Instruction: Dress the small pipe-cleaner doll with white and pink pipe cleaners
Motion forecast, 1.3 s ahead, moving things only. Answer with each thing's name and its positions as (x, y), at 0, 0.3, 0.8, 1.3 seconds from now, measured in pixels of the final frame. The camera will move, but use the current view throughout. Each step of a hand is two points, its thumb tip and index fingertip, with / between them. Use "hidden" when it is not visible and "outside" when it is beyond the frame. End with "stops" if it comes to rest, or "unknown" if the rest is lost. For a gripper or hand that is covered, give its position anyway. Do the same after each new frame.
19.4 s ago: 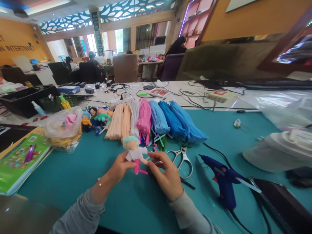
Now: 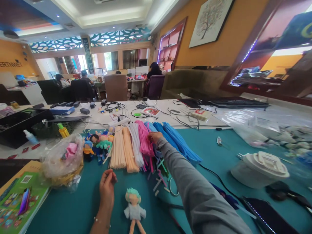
right hand: (147, 127)/(147, 126) (146, 127)/(147, 127) (148, 124)/(150, 123) (152, 127)/(154, 127)

